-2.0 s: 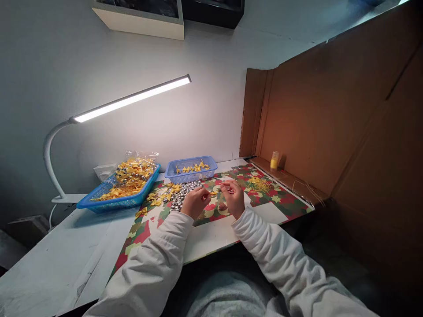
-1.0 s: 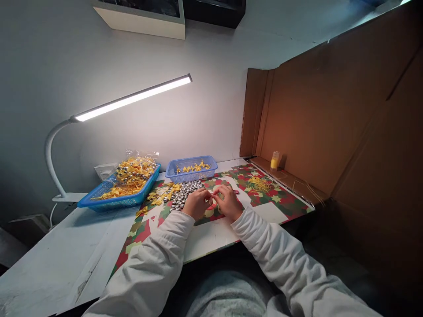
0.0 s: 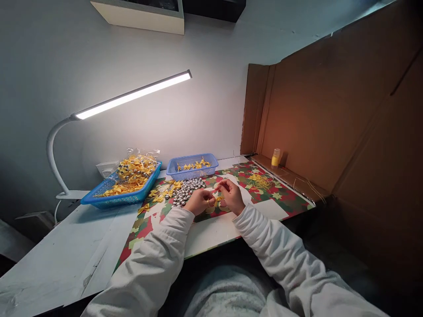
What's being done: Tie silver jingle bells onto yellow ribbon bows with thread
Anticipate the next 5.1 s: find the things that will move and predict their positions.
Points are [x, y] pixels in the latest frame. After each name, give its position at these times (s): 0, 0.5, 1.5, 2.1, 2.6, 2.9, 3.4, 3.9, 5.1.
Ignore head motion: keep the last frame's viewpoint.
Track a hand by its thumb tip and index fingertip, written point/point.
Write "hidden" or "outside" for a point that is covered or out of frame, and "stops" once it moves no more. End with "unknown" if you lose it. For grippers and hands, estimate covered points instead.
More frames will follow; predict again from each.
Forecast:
left hand: [216, 200]/[215, 197] [214, 194]/[213, 194] [213, 189]/[213, 187] [213, 190]/[214, 187] [212, 189]/[213, 188] [212, 190]/[213, 188] [212, 190]/[214, 188] [213, 190]/[214, 188] [217, 197]/[214, 186]
right hand: [219, 184]/[219, 187] [214, 190]/[213, 192] [226, 182]/[227, 180] [223, 182]/[233, 192] stops

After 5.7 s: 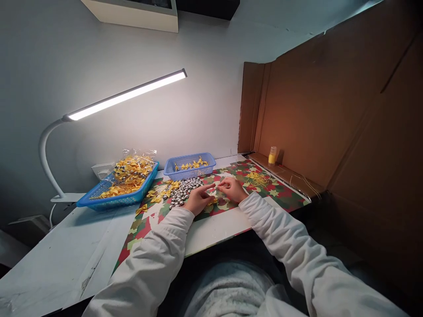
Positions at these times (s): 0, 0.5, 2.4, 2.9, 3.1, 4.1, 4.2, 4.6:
left hand: [216, 197]/[216, 185] [217, 195]/[216, 184] [218, 198]/[215, 187] [218, 197]/[216, 186] [218, 197]/[215, 186] [216, 196]/[213, 186] [215, 194]/[214, 191] [212, 190]/[212, 188]

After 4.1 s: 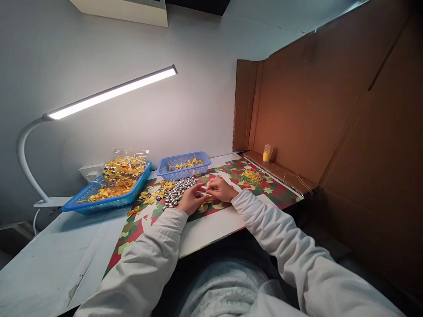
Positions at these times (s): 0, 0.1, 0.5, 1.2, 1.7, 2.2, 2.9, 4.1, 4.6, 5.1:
yellow ribbon bow with bell and thread: [206, 201] [207, 200] [207, 194] [207, 189] [208, 194] [208, 195] [206, 189] [204, 194] stops
left hand: [211, 195]/[208, 186] [209, 193]/[208, 190] [206, 190]/[206, 187] [204, 188]/[205, 187] [207, 192]/[206, 190] [207, 193]/[206, 193] [204, 188]/[205, 185] stops

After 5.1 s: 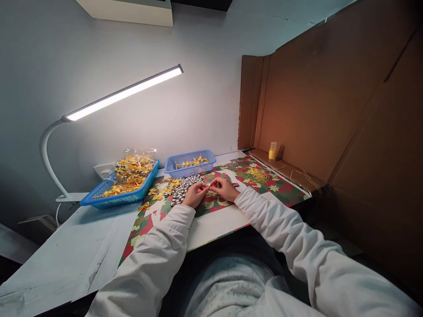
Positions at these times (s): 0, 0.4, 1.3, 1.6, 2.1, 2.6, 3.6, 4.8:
left hand: [210, 188]/[210, 184] [210, 188]/[210, 185] [209, 189]/[208, 187] [209, 189]/[208, 187] [210, 190]/[210, 187] [206, 185]/[205, 183] [208, 198]/[210, 196] [210, 196]/[210, 201]
right hand: [208, 188]/[210, 187] [208, 188]/[212, 189] [211, 189]/[212, 191] [210, 189]/[211, 191] [211, 189]/[212, 190] [211, 188]/[213, 189] [210, 199]/[213, 196] [211, 194]/[212, 197]

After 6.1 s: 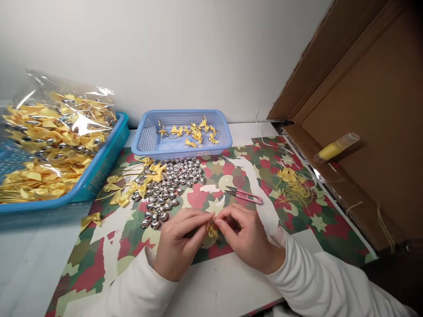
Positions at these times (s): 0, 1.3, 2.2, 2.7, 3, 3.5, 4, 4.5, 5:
yellow ribbon bow with bell and thread: [213, 229] [212, 229] [215, 230] [214, 227] [213, 225] [212, 228] [202, 234] [205, 230] [207, 225]
left hand: [208, 223]/[218, 218] [213, 226]/[213, 232] [214, 226]/[223, 220] [213, 225]/[221, 219] [210, 221]/[214, 225] [215, 222]/[222, 222] [213, 223]/[216, 225] [212, 223]/[214, 228] [212, 221]/[212, 228]

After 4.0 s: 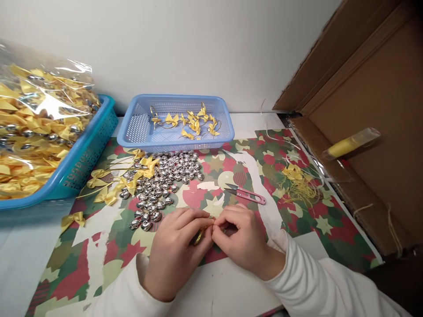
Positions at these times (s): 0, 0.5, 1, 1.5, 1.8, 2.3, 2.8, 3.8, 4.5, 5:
yellow ribbon bow with bell and thread: [199, 237] [202, 232] [205, 227] [203, 226] [203, 226] [204, 226] stops
left hand: [211, 225]/[215, 226] [210, 224]/[212, 229] [210, 223]/[210, 231] [207, 222]/[209, 229] [206, 222]/[208, 227] stops
right hand: [218, 224]/[220, 236] [218, 224]/[220, 235] [213, 224]/[214, 226] [213, 223]/[217, 230] [213, 221]/[217, 228] [212, 222]/[216, 229] [213, 224]/[213, 226] [213, 218]/[213, 227] stops

